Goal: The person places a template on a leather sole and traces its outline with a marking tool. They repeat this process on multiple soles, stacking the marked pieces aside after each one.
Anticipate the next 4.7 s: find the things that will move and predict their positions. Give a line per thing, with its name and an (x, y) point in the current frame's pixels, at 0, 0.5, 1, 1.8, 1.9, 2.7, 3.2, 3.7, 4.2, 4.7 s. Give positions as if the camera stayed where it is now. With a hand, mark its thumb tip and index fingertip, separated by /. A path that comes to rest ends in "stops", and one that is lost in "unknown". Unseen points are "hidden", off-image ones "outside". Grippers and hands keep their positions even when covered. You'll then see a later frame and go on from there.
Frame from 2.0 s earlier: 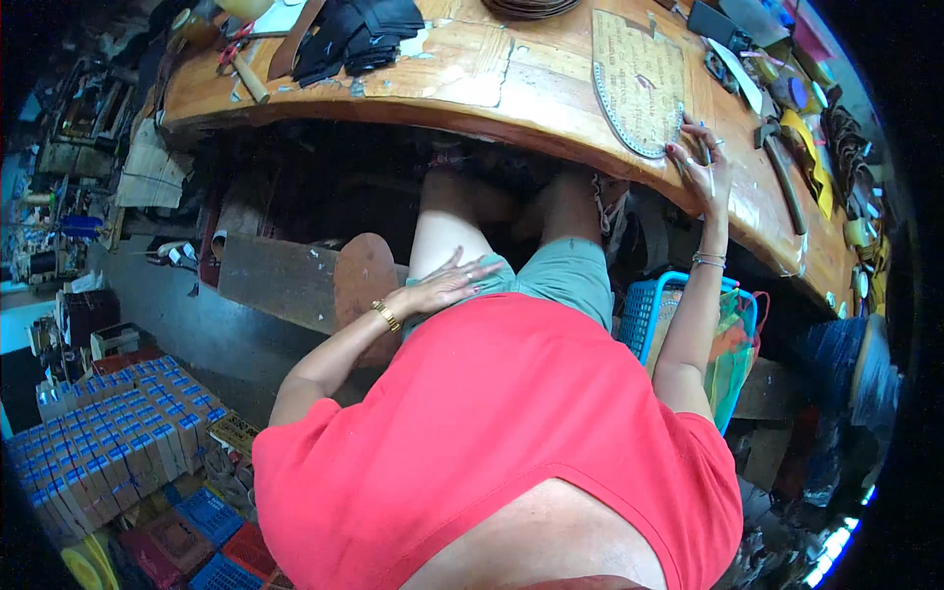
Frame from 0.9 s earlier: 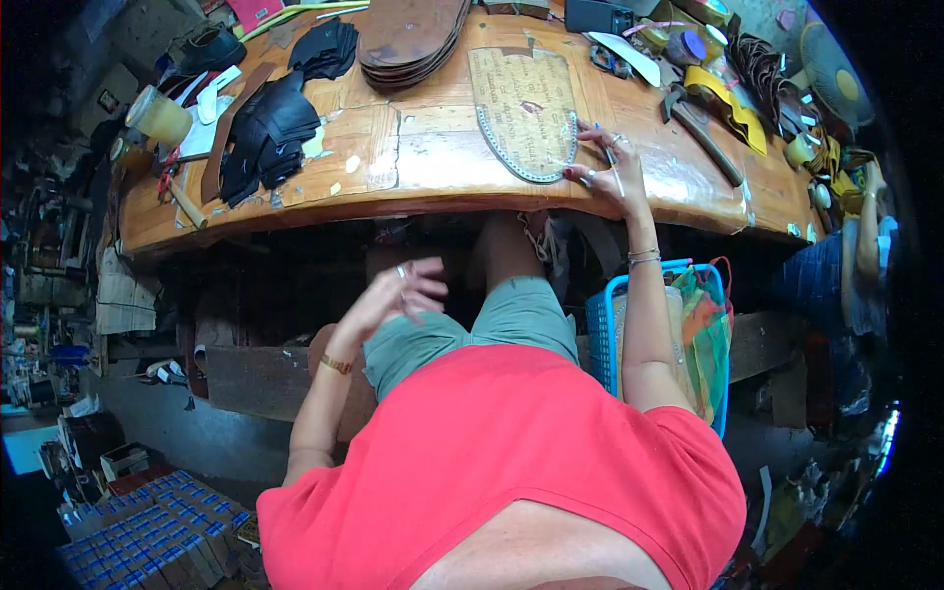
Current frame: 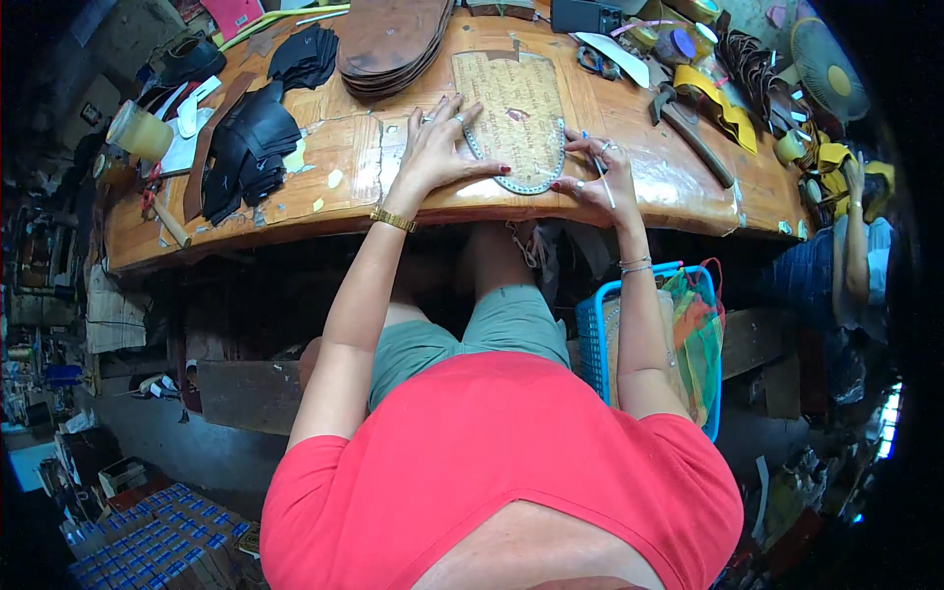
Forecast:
left hand: (499, 171)/(476, 103) (499, 194)/(484, 109) (498, 189)/(487, 106) (498, 189)/(488, 105) (498, 189)/(488, 105) (499, 187)/(488, 107) (503, 164)/(485, 107) (504, 166)/(484, 107) (517, 154)/(488, 106) (517, 158)/(494, 97)

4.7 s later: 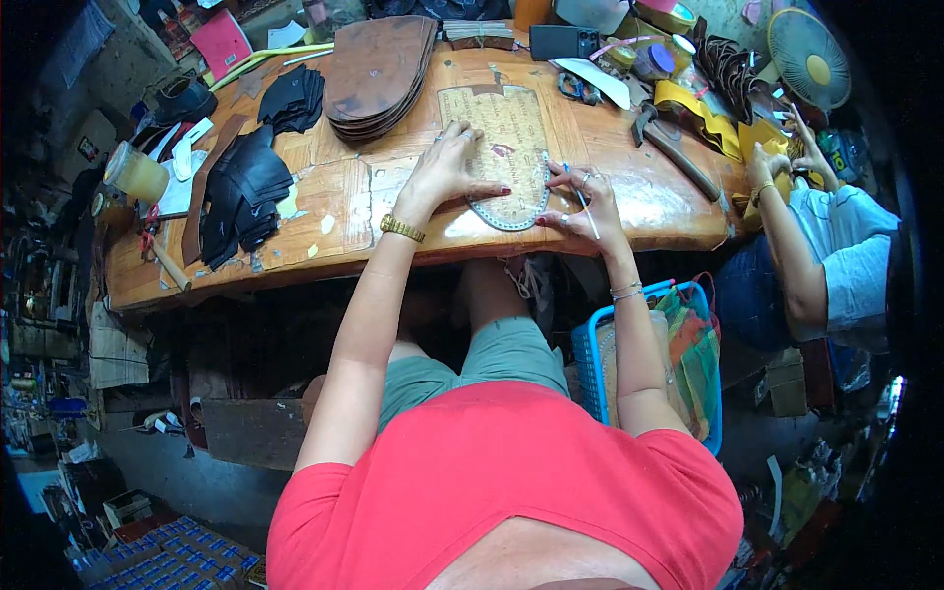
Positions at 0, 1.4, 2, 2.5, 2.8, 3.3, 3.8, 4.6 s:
thin silver marking pen: (584, 206) (617, 130) (508, 79) (469, 59) (508, 56) (569, 130) (477, 61) (488, 64)
left hand: (503, 194)/(477, 132) (505, 195)/(492, 128) (504, 196)/(497, 120) (505, 197)/(493, 124) (506, 194)/(497, 121) (503, 193)/(497, 119) (506, 195)/(486, 129) (506, 195)/(494, 122)
right hand: (543, 219)/(556, 185) (603, 113)/(585, 115) (489, 74)/(495, 77) (452, 66)/(450, 69) (497, 54)/(486, 58) (562, 125)/(549, 118) (460, 64)/(453, 73) (476, 69)/(478, 75)

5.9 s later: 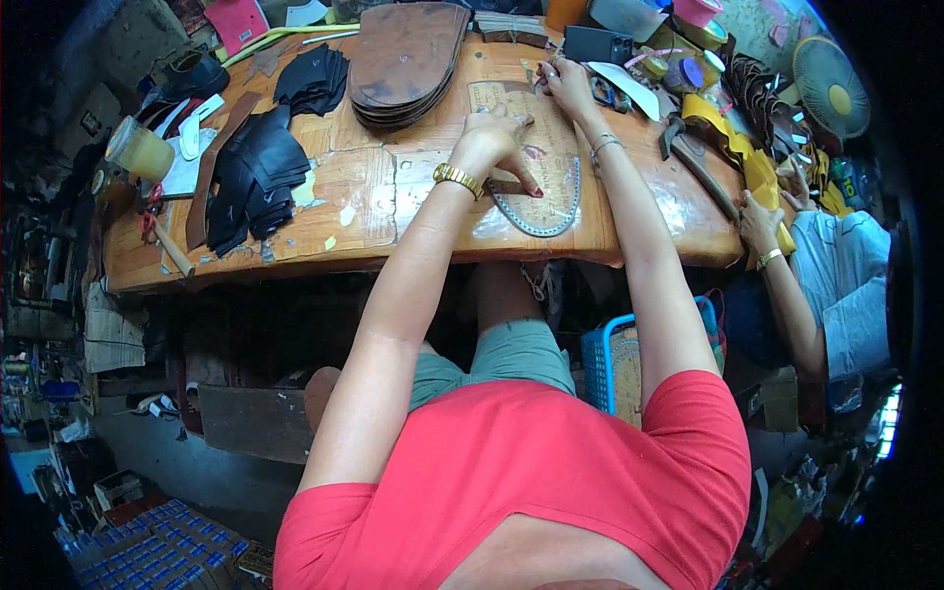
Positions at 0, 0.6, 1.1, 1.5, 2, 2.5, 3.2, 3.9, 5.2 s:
thin silver marking pen: (552, 63) (576, 64) (600, 151) (595, 148) (597, 153) (600, 160) (609, 161) (598, 179) (586, 197)
right hand: (540, 62)/(544, 69) (566, 69)/(568, 76) (604, 136)/(591, 148) (589, 140)/(583, 150) (588, 148)/(584, 154) (591, 152)/(585, 160) (590, 163)/(582, 171) (589, 171)/(580, 186) (577, 190)/(569, 201)

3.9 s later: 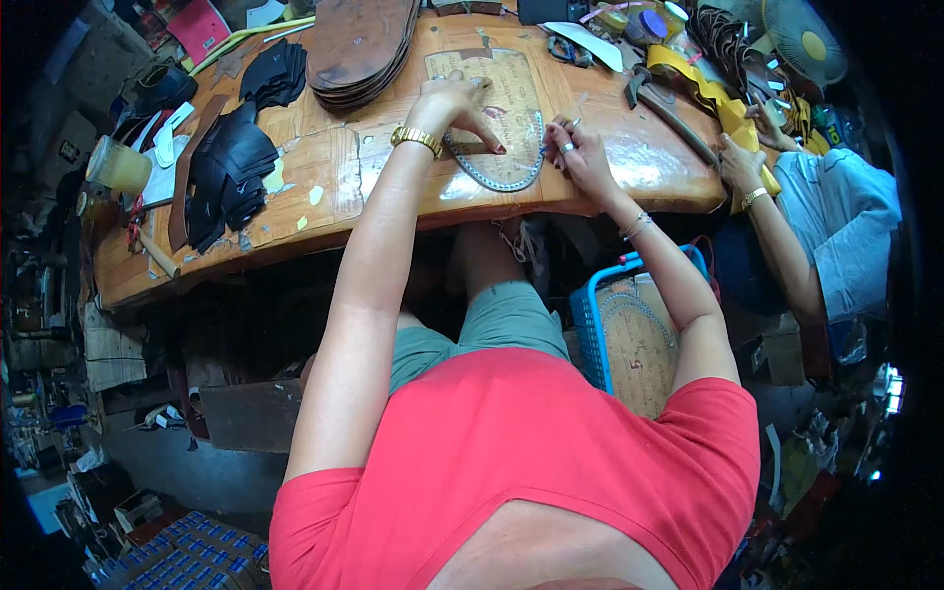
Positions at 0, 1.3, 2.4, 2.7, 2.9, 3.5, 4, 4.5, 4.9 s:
thin silver marking pen: (563, 133) (553, 151) (540, 149) (541, 149) (533, 156) (518, 156) (513, 161) (501, 146) (501, 141)
left hand: (495, 155)/(486, 79) (492, 153)/(483, 80) (491, 148)/(480, 81) (485, 139)/(483, 78) (482, 133)/(480, 78) (480, 126)/(481, 81) (478, 121)/(481, 81) stops
right hand: (553, 126)/(547, 141) (542, 145)/(536, 157) (530, 144)/(526, 163) (526, 151)/(525, 166) (519, 155)/(520, 167) (508, 160)/(506, 166) (497, 165)/(500, 169) (489, 148)/(487, 158) (488, 137)/(489, 157)

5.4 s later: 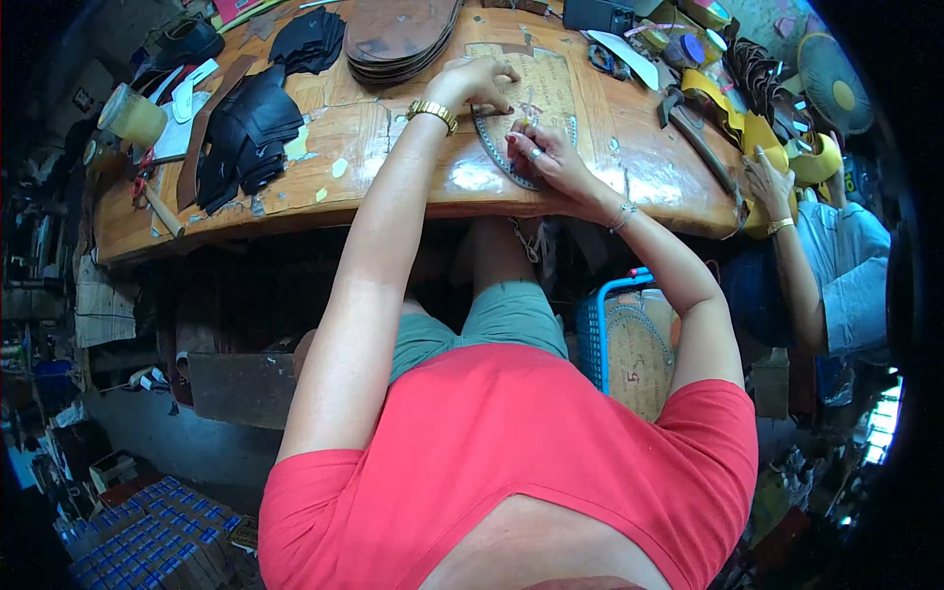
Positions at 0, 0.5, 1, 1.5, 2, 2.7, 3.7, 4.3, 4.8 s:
thin silver marking pen: (525, 137) (526, 132) (514, 135) (500, 121) (496, 111) (495, 110) (486, 100) (501, 99) (479, 99)
left hand: (506, 114)/(514, 76) (502, 114)/(510, 79) (502, 111)/(510, 77) (501, 106)/(512, 76) (500, 104)/(500, 75) (480, 114)/(479, 98) (500, 166)/(476, 93) (501, 169)/(472, 84) (499, 169)/(469, 82)
right hand: (511, 139)/(510, 154) (511, 134)/(511, 151) (505, 139)/(506, 146) (494, 139)/(498, 140) (489, 133)/(497, 137) (489, 132)/(495, 131) (481, 118)/(480, 118) (490, 102)/(488, 112) (475, 111)/(482, 114)

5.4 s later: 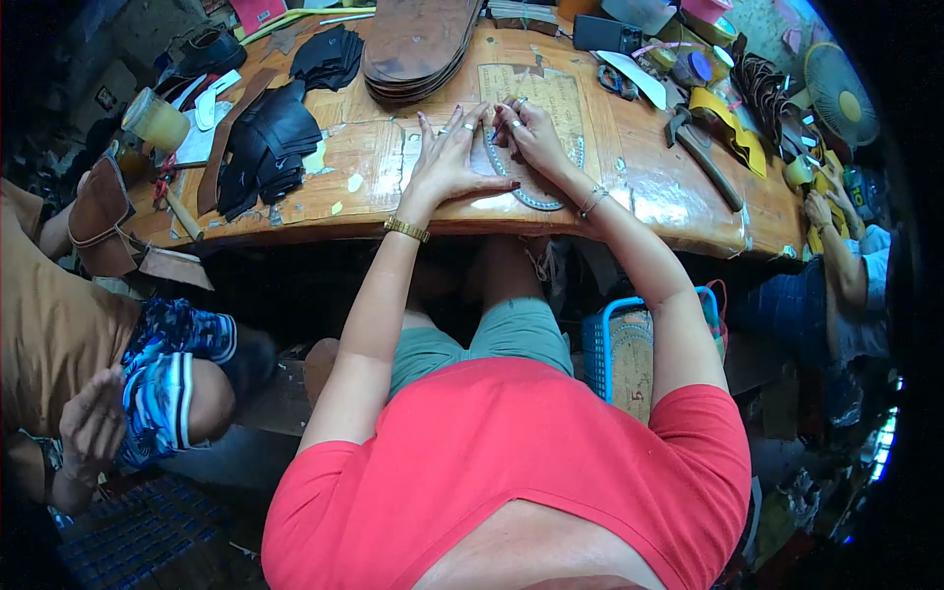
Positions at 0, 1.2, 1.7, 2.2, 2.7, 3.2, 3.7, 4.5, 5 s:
tan cardboard template: (533, 133) (533, 133) (533, 133) (533, 133) (533, 133) (537, 127) (638, 149) stops
brown leather piece: hidden hidden hidden hidden hidden (477, 99) (477, 99) (547, 82) (418, 35)
thin silver marking pen: (510, 112) (493, 117) (511, 109) (555, 105) (602, 156) (620, 156) (688, 197) (676, 196) (678, 191)
right hand: (500, 111)/(495, 125) (491, 114)/(491, 118) (499, 105)/(496, 114) (556, 90)/(539, 91) (593, 148)/(588, 138) (597, 143)/(602, 130) (672, 179)/(681, 168) (662, 179)/(674, 172) (659, 178)/(671, 173)

